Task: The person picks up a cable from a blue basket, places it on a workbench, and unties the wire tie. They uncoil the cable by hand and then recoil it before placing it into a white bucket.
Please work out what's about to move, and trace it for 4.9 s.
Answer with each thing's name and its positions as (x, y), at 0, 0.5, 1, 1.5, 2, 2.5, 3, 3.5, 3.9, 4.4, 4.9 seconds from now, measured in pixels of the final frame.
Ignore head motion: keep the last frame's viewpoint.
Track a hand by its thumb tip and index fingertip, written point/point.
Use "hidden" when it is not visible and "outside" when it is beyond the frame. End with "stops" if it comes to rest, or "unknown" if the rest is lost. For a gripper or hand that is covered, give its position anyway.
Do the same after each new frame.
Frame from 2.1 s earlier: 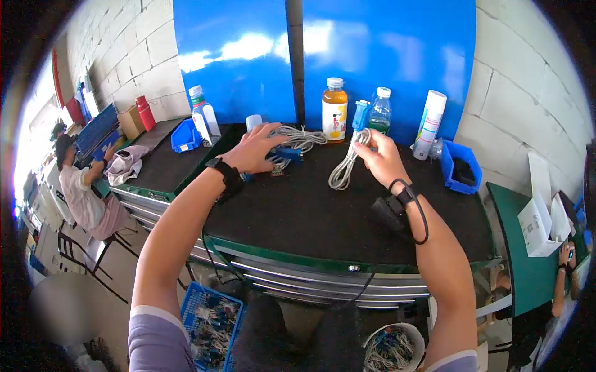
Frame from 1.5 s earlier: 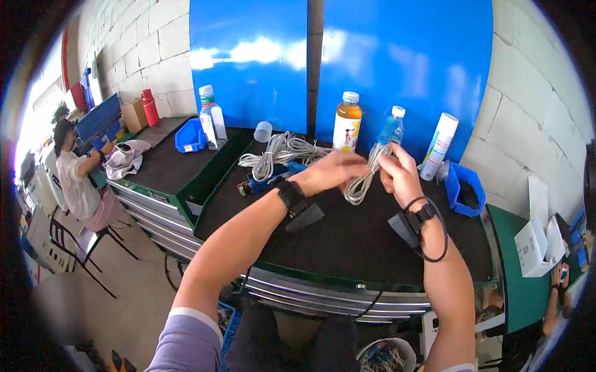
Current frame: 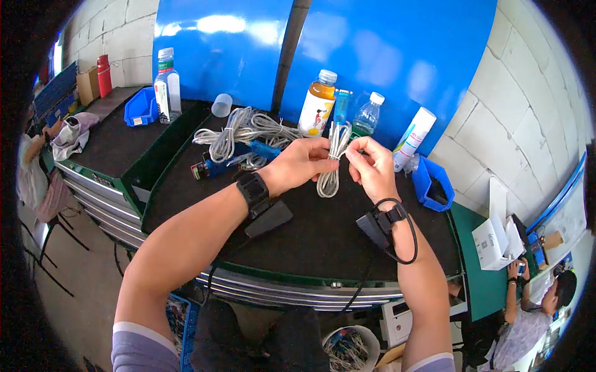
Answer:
grey cable with blue connector: (333, 156) (329, 153) (332, 160) (330, 153) (330, 155) (336, 158) (327, 148) (333, 155) (337, 154) (346, 162) (363, 161)
thin white wire tie: (339, 155) (336, 153) (336, 159) (335, 154) (335, 155) (343, 159) (334, 151) (344, 158) (364, 158) hidden hidden
left hand: (338, 166)/(341, 158) (334, 162)/(334, 157) (336, 168)/(336, 166) (334, 159)/(337, 150) (331, 153)/(338, 151) (336, 157)/(345, 151) (325, 145)/(329, 142) (332, 159)/(338, 149) (332, 157)/(341, 141) (337, 165)/(338, 158) (332, 141)/(339, 143)
right hand: (348, 150)/(349, 154) (344, 155)/(346, 154) (343, 159)/(343, 156) (344, 151)/(347, 149) (343, 156)/(342, 151) (353, 152)/(346, 159) (337, 160)/(338, 166) (353, 151)/(352, 156) (371, 159)/(369, 164) (346, 157)/(340, 149) (368, 140)/(361, 145)

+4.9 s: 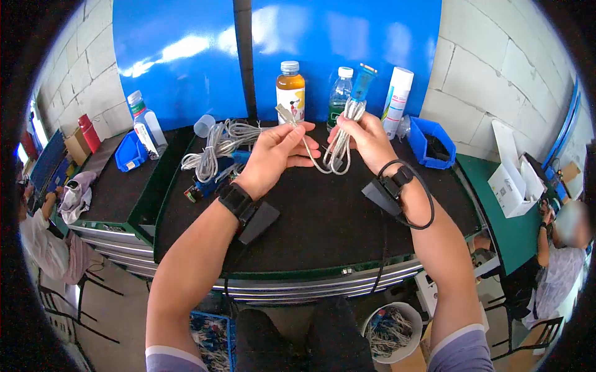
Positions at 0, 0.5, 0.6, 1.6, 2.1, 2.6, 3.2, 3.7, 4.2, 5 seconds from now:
grey cable with blue connector: (342, 139) (341, 143) (346, 138) (344, 152) (337, 147) (335, 146) (335, 153) (346, 142) (343, 138) (346, 143)
left hand: (303, 129)/(313, 129) (296, 124)/(306, 121) (292, 122)/(304, 119) (306, 151)/(304, 147) (302, 139)/(299, 138) (307, 136)/(312, 131) (317, 151)/(325, 146) (310, 140)/(320, 129) (309, 145)/(320, 131) (303, 132)/(309, 129)
right hand: (340, 118)/(336, 124) (334, 128)/(329, 122) (336, 123)/(332, 123) (331, 149)/(330, 146) (326, 135)/(323, 142) (326, 139)/(324, 142) (319, 140)/(311, 141) (327, 131)/(330, 119) (323, 136)/(327, 123) (330, 126)/(328, 122)

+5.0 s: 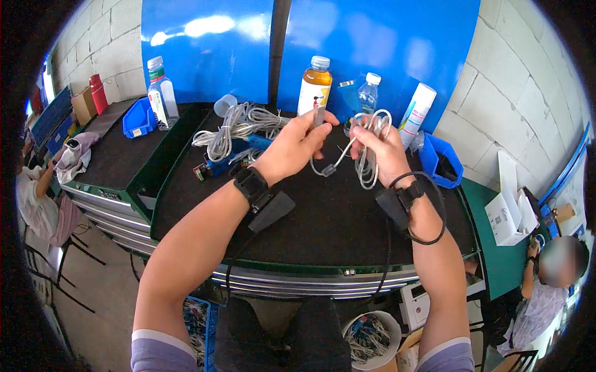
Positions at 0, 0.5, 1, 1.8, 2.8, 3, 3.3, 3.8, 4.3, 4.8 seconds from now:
left hand: (330, 129)/(335, 127) (345, 153)/(343, 147) (337, 136)/(338, 144) (336, 151)/(345, 150) (336, 150)/(340, 137) (336, 150)/(339, 141) (335, 153)/(340, 141) (334, 152)/(340, 141) (334, 152)/(338, 139) (335, 153)/(332, 144)
right hand: (358, 128)/(354, 124) (359, 134)/(353, 121) (372, 123)/(372, 115) (354, 134)/(353, 124) (347, 134)/(352, 118) (345, 138)/(349, 119) (343, 143)/(344, 124) stops

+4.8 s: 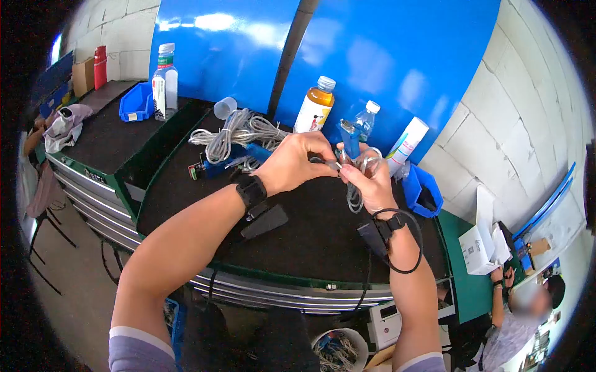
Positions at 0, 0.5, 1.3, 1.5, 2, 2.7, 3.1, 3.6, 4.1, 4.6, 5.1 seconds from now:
grey cable with blue connector: (359, 174) (363, 173) (357, 177) (355, 177) (346, 176) (348, 172) (370, 164) (367, 165) (358, 169) (353, 172) (336, 172)
left hand: (332, 173)/(330, 164) (333, 174)/(331, 164) (329, 145)/(335, 162) (329, 142)/(334, 161) (335, 149)/(332, 163) (327, 138)/(330, 153) (319, 126)/(324, 144) (324, 128)/(331, 153) (332, 141)/(334, 152) (323, 134)/(330, 142) (316, 127)/(314, 139)
right hand: (342, 167)/(341, 148) (342, 167)/(341, 148) (352, 150)/(347, 160) (352, 149)/(345, 153) (342, 156)/(337, 154) (345, 155)/(342, 147) (368, 146)/(368, 138) (364, 146)/(364, 138) (358, 151)/(356, 137) (355, 152)/(354, 138) (373, 146)/(372, 146)

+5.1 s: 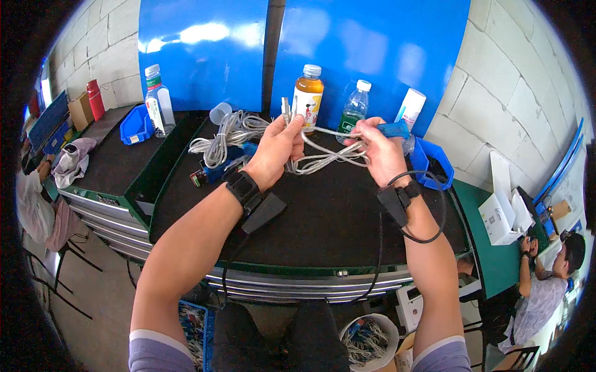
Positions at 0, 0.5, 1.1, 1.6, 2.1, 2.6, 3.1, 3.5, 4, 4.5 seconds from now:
grey cable with blue connector: (331, 156) (331, 158) (327, 158) (335, 171) (347, 155) (340, 162) (337, 163) (343, 138) (335, 160) (343, 173)
left hand: (302, 115)/(303, 127) (298, 112)/(297, 123) (284, 102)/(288, 111) (294, 107)/(295, 115) (293, 108)/(292, 115) (302, 113)/(301, 120) (334, 173)/(336, 169) (320, 134)/(323, 134) (324, 143)/(325, 144) (324, 143)/(333, 151)
right hand: (364, 124)/(364, 124) (387, 118)/(382, 126) (355, 140)/(350, 148) (353, 137)/(341, 141) (376, 119)/(377, 122) (354, 147)/(357, 150) (351, 134)/(356, 146) (386, 117)/(382, 124) (358, 129)/(347, 129) (362, 125)/(363, 129)

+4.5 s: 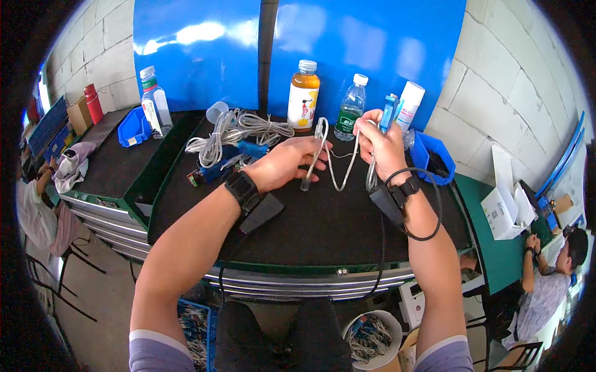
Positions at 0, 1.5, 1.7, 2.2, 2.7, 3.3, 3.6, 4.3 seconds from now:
grey cable with blue connector: (341, 169) (331, 166) (329, 163) (324, 151) (334, 150) (334, 150) (336, 140) (320, 145)
left hand: (320, 139)/(330, 147) (304, 118)/(302, 131) (302, 116)/(303, 127) (305, 111)/(299, 128) (333, 150)/(331, 161) (333, 143)/(329, 150) (326, 137)/(318, 148) (317, 125)/(318, 131)
right hand: (359, 120)/(360, 124) (375, 111)/(377, 117) (376, 111)/(378, 117) (359, 116)/(360, 127) (362, 113)/(360, 126) (360, 114)/(356, 126) (357, 119)/(353, 125) (353, 123)/(348, 119)

